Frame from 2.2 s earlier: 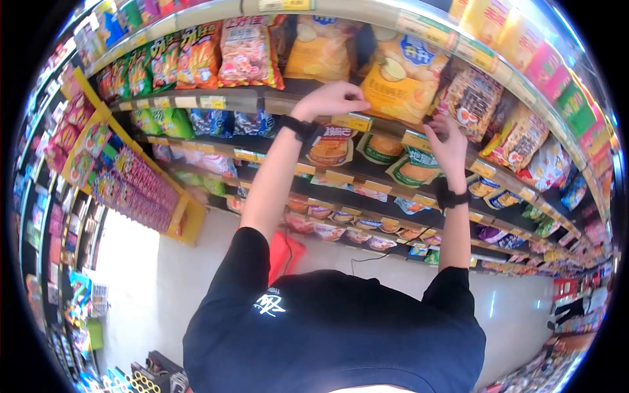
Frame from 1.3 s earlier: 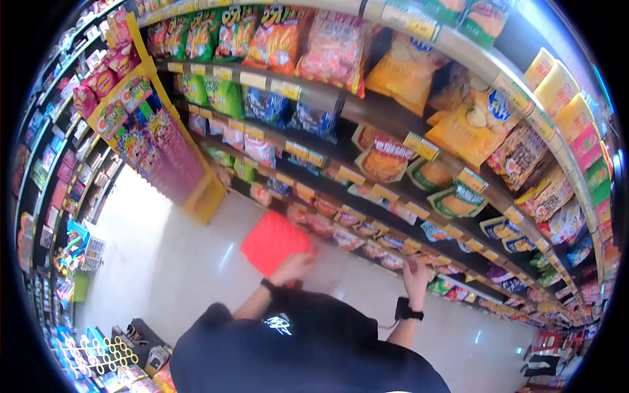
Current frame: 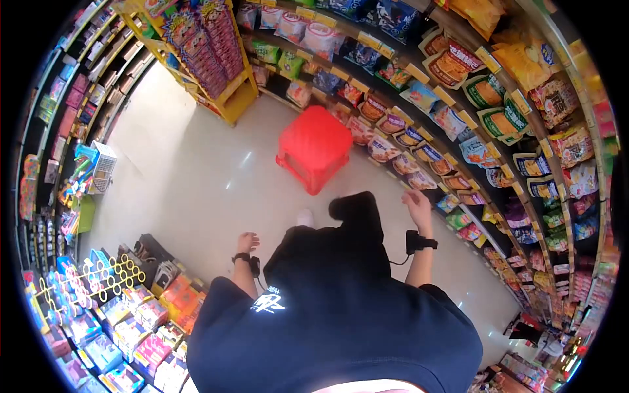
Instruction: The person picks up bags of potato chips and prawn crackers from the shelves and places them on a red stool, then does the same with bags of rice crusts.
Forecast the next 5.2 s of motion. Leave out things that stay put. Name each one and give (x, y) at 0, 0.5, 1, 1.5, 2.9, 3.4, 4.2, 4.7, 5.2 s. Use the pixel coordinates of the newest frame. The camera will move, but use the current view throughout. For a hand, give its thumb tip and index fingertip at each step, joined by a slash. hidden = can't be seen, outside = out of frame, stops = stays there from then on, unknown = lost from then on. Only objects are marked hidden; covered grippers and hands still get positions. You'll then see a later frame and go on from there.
pink prawn cracker bag: outside outside outside outside outside (349, 26) (255, 76) (255, 103) (245, 109)
left hand: (252, 232)/(255, 232) (242, 247)/(245, 246) (246, 259)/(250, 259) (258, 144)/(261, 147) outside (328, 35)/(326, 25) (245, 86)/(245, 86) (248, 109)/(245, 114) (241, 115)/(233, 116)
right hand: (406, 194)/(405, 191) (399, 171)/(396, 170) (381, 140)/(379, 138) (407, 65)/(405, 65) outside (361, 13)/(371, 13) (259, 60)/(261, 57) (257, 87)/(259, 93) (269, 79)/(270, 84)

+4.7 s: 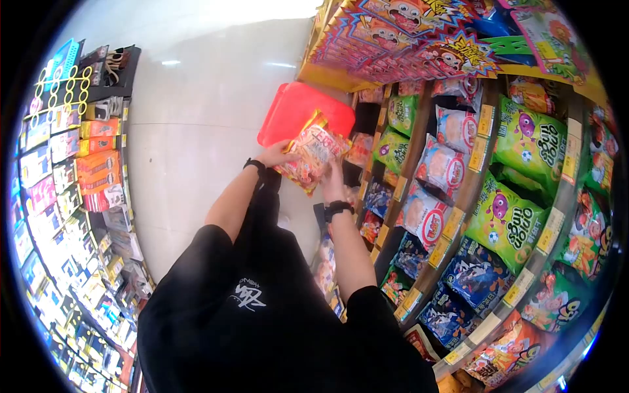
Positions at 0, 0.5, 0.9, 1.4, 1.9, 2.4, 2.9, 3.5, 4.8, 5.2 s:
pink prawn cracker bag: (313, 152) (307, 125) (316, 160) stops
yellow prawn cracker bag: (488, 371) (488, 371) (488, 371) (488, 371) (484, 373) (483, 371) (474, 379) outside (396, 367) (385, 339)
left hand: (299, 155)/(296, 143) (294, 132)/(292, 113) (383, 209)/(387, 200) (494, 369)/(499, 365) (474, 382)/(479, 376) (471, 383)/(473, 376) (470, 380)/(472, 377) (456, 377)/(454, 369) (407, 365)/(410, 353) (394, 337)/(394, 324)
right hand: (334, 157)/(329, 157) (353, 165)/(349, 161) (421, 272)/(423, 263) outside (492, 388)/(496, 388) outside/(487, 389) outside outside outside/(392, 388) (380, 369)/(383, 361)

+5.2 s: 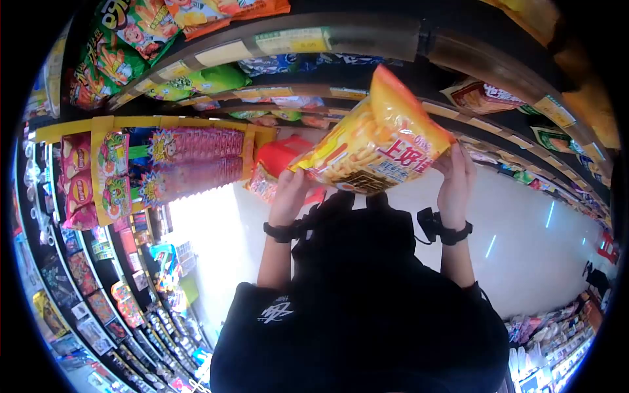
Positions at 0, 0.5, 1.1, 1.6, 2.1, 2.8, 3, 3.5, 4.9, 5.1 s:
yellow prawn cracker bag: (375, 142) (284, 164) (277, 184) (260, 184) (250, 183) (272, 139) (305, 102) outside outside outside
left hand: (300, 165)/(315, 151) (251, 189)/(256, 181) (268, 208)/(273, 206) (260, 210)/(267, 209) (259, 212)/(263, 211) (260, 172)/(261, 168) (262, 154)/(268, 146) (224, 63)/(243, 45) outside outside
right hand: (457, 145)/(444, 136) (333, 141)/(333, 143) (283, 150)/(289, 152) (258, 155)/(262, 154) (244, 154)/(248, 152) (306, 99)/(313, 99) outside/(493, 25) unknown

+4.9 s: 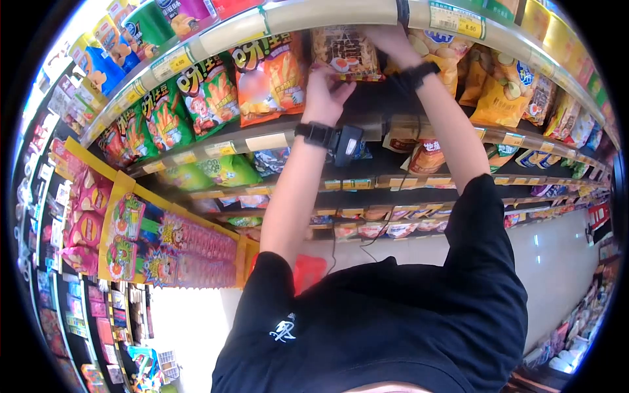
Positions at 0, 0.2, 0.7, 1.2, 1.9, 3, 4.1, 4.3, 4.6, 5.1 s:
pink prawn cracker bag: (270, 291) (270, 291) (270, 291) (270, 291) (270, 291) (274, 288) (351, 97) (348, 77) (350, 73) (355, 64)
yellow prawn cracker bag: (346, 52) (345, 52) (346, 51) (325, 49) stops
yellow potato chip bag: (439, 59) (412, 62) (420, 66) (428, 62) (416, 65) stops
left hand: (336, 71)/(336, 70) (341, 69)/(345, 67) (348, 54)/(351, 56) (388, 60)/(398, 67) (268, 298)/(273, 297) (273, 308)/(274, 307) (301, 164)/(301, 163) (298, 128)/(302, 126) (299, 106)/(308, 100) (320, 83)/(326, 81)
right hand: (357, 22)/(362, 17) (399, 48)/(416, 46) (408, 43)/(448, 16) (427, 60)/(455, 37) (297, 253)/(297, 249) (249, 263)/(251, 263) (395, 33)/(397, 38) (393, 13)/(395, 15) (393, 10)/(390, 9) (394, 8)/(389, 7)

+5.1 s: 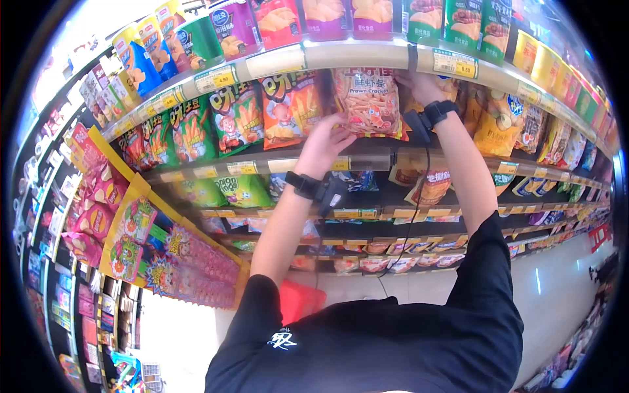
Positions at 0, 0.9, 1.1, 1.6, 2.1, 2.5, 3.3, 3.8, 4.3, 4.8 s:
blue snack bag: (356, 181) (356, 181) (356, 181) (356, 181) (354, 183) (353, 190) (308, 263) (270, 313) (255, 311) (254, 308)
left hand: (341, 115)/(345, 114) (331, 113)/(339, 114) (320, 165)/(330, 169) (317, 213)/(318, 208) (350, 188)/(335, 174) (342, 201)/(336, 194) (293, 283)/(292, 272) (264, 334)/(264, 331) (244, 333)/(248, 331) (246, 332)/(250, 334)
right hand: (404, 52)/(400, 52) (380, 123)/(386, 122) (378, 156)/(381, 152) (382, 192)/(383, 188) (378, 158)/(380, 151) (381, 162)/(382, 157) (329, 232)/(330, 230) (275, 286)/(276, 286) (260, 287)/(262, 288) (271, 281)/(271, 279)

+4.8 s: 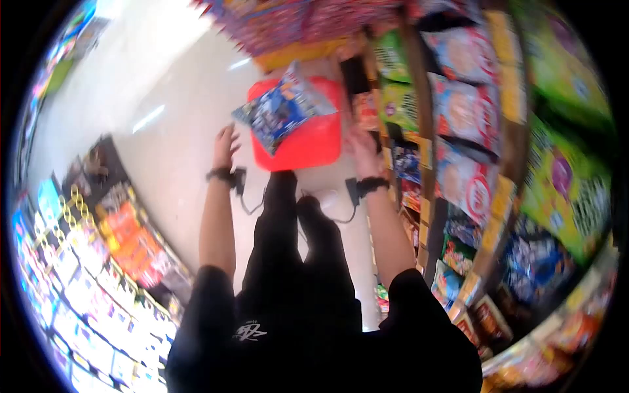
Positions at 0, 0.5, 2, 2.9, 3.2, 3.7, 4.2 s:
blue snack bag: (539, 257) (539, 257) (494, 304) (493, 327) (467, 313) (316, 197) (307, 152)
left hand: (231, 125)/(232, 122) (407, 219)/(406, 208) (512, 261)/(507, 262) (510, 287)/(507, 283) (438, 261)/(429, 262) (264, 178)/(269, 182) (266, 153)/(266, 154)
right hand: (349, 132)/(350, 127) (480, 277)/(482, 272) (505, 308)/(512, 307) (487, 318)/(491, 314) (481, 306)/(478, 300) (373, 193)/(367, 196) (354, 150)/(351, 153)

